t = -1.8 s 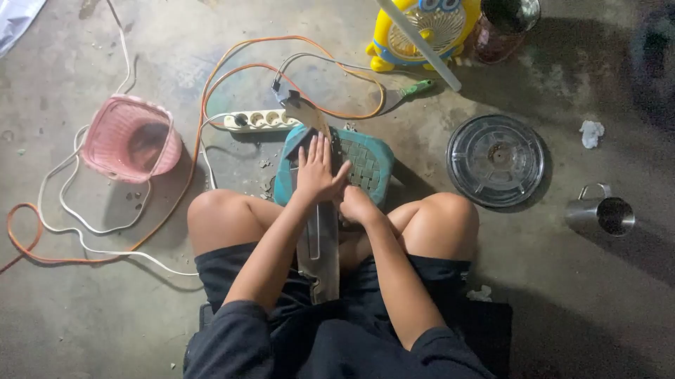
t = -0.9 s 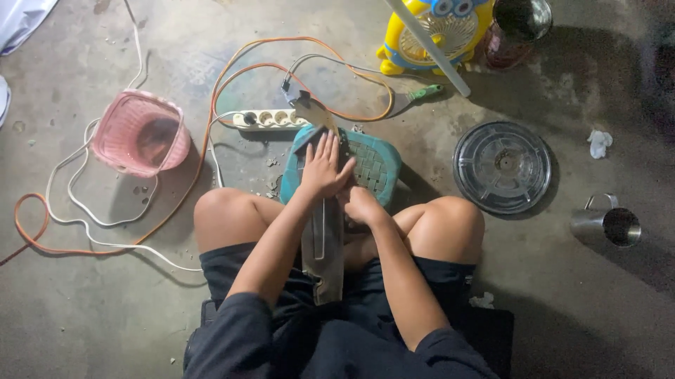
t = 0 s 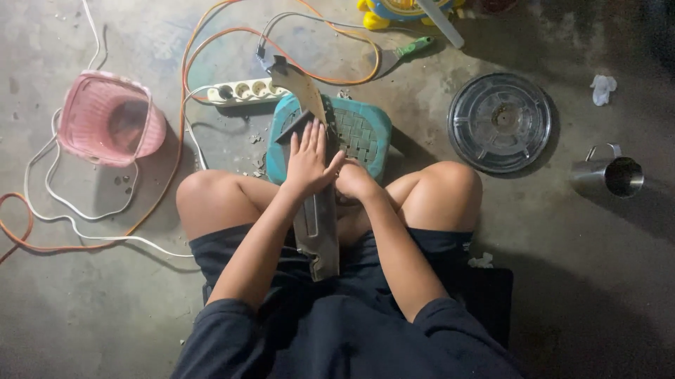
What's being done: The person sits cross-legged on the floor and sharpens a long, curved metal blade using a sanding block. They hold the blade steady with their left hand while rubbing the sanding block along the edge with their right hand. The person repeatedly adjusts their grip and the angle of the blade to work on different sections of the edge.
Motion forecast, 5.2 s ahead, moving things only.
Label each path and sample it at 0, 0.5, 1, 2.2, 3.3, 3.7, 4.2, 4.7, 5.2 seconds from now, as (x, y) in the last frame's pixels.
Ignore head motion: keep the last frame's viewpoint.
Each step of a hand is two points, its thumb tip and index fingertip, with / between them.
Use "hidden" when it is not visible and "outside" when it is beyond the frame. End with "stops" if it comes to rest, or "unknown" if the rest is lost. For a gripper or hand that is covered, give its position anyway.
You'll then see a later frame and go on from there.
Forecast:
dark sanding block: (299, 132) (301, 132) (300, 123) (302, 136) (302, 130) (302, 114) (299, 111) (296, 108) (294, 106)
left hand: (343, 154)/(321, 126) (346, 159)/(324, 127) (346, 141)/(321, 114) (347, 159)/(323, 130) (346, 154)/(324, 124) (348, 131)/(323, 106) (346, 121)/(319, 99) stops

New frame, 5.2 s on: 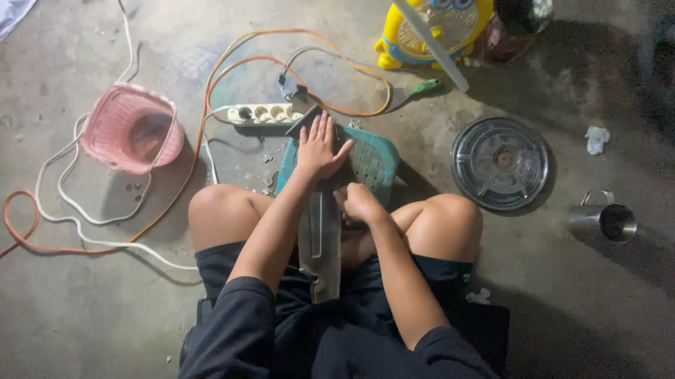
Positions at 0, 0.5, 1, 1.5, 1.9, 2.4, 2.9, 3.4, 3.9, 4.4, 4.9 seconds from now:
dark sanding block: (309, 126) (313, 134) (313, 143) (310, 143) (309, 141) (308, 138) (306, 133) (303, 124) (305, 121) (306, 122) (303, 116)
left hand: (353, 143)/(329, 119) (353, 155)/(332, 126) (355, 166)/(333, 137) (353, 167)/(332, 139) (354, 165)/(329, 136) (354, 161)/(330, 133) (351, 160)/(330, 130) (338, 153)/(324, 119) (348, 154)/(328, 116) (349, 155)/(327, 118) (342, 147)/(321, 110)

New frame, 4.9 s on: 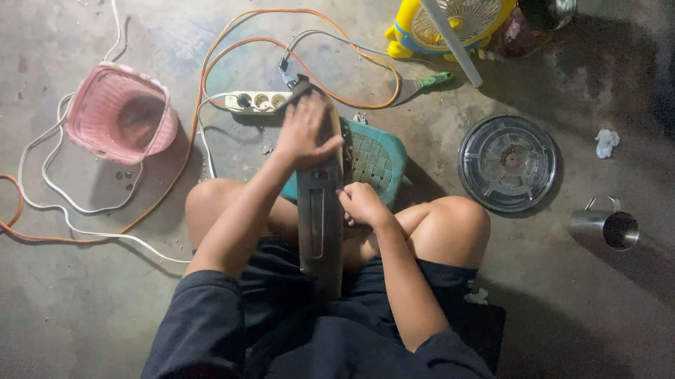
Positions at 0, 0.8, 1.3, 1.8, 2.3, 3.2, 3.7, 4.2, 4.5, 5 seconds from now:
dark sanding block: (303, 106) (303, 111) (320, 132) (317, 128) (319, 142) (319, 140) (317, 141) (316, 157) (319, 128) (318, 144)
left hand: (344, 142)/(323, 101) (349, 141)/(328, 108) (342, 148)/(332, 130) (349, 154)/(332, 115) (350, 183)/(334, 136) (359, 161)/(331, 125) (358, 162)/(330, 129) (352, 180)/(331, 147) (357, 143)/(330, 114) (358, 159)/(328, 132)

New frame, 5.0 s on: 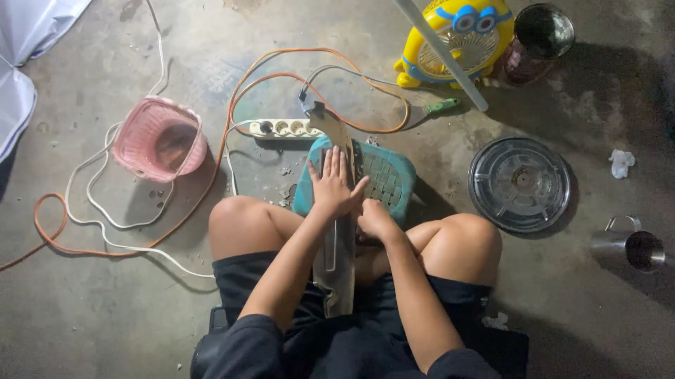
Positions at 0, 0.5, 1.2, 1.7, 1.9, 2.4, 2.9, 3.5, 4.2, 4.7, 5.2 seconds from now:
dark sanding block: (331, 165) (334, 138) (338, 144) (339, 166) (335, 146) (335, 153) (333, 156) (330, 145) (320, 139) (334, 159) (322, 139)
left hand: (368, 179)/(341, 154) (374, 148)/(337, 126) (377, 156)/(345, 132) (376, 187)/(349, 154) (374, 162)/(342, 134) (371, 168)/(343, 138) (372, 173)/(344, 142) (368, 158)/(337, 133) (363, 149)/(330, 125) (372, 176)/(343, 143) (361, 146)/(328, 123)
right hand: (360, 217)/(361, 219) (352, 213)/(357, 230) (357, 217)/(360, 232) (359, 217)/(361, 224) (352, 216)/(355, 229) (354, 220)/(356, 227) (353, 213)/(356, 221) (347, 212)/(353, 226) (347, 216)/(349, 226) (355, 225)/(356, 235) (352, 221)/(356, 232)

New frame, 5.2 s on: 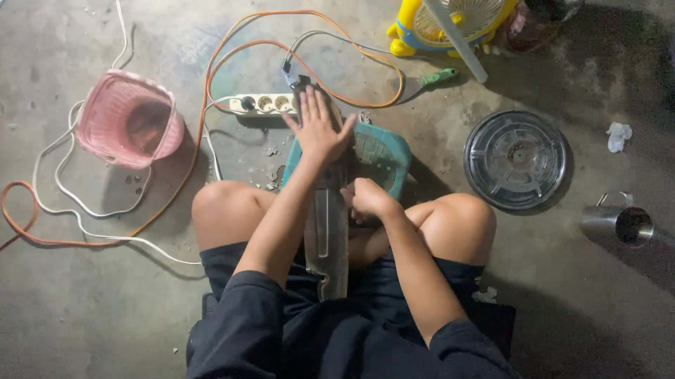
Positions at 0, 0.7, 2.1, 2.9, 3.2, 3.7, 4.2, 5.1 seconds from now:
dark sanding block: (312, 109) (322, 116) (307, 112) (317, 138) (312, 117) (305, 107) (319, 117) (309, 107)
left hand: (355, 117)/(318, 92) (368, 127)/(327, 96) (348, 122)/(313, 99) (354, 167)/(330, 128) (357, 134)/(321, 105) (348, 117)/(311, 97) (369, 128)/(325, 105) (350, 122)/(317, 96)

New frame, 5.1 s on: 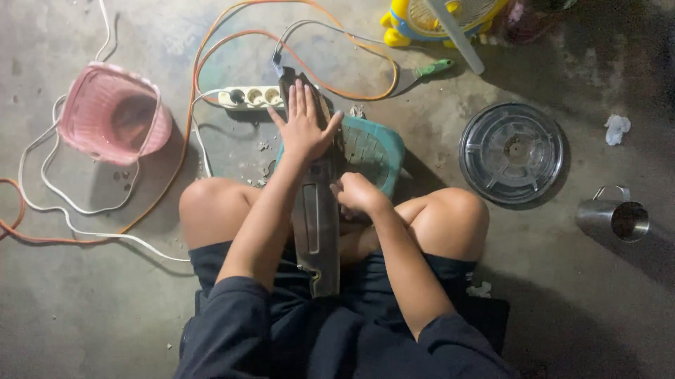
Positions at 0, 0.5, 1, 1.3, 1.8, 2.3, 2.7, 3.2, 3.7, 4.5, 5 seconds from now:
dark sanding block: (298, 100) (312, 117) (315, 124) (315, 127) (316, 157) (318, 151) (318, 112) (316, 113) (314, 130) stops
left hand: (341, 114)/(307, 88) (359, 139)/(322, 104) (357, 150)/(326, 112) (351, 149)/(325, 114) (346, 179)/(333, 149) (354, 178)/(336, 139) (356, 127)/(331, 100) (357, 118)/(323, 99) (348, 158)/(328, 123) (344, 153)/(327, 123) (341, 154)/(325, 123)
right hand: (337, 195)/(340, 205) (336, 193)/(338, 202) (337, 193)/(343, 203) (340, 195)/(344, 204) (348, 193)/(349, 198) (348, 198)/(351, 198) (337, 200)/(345, 201) (335, 201)/(340, 207) (336, 210)/(344, 213) (339, 206)/(341, 210) (342, 201)/(345, 209)

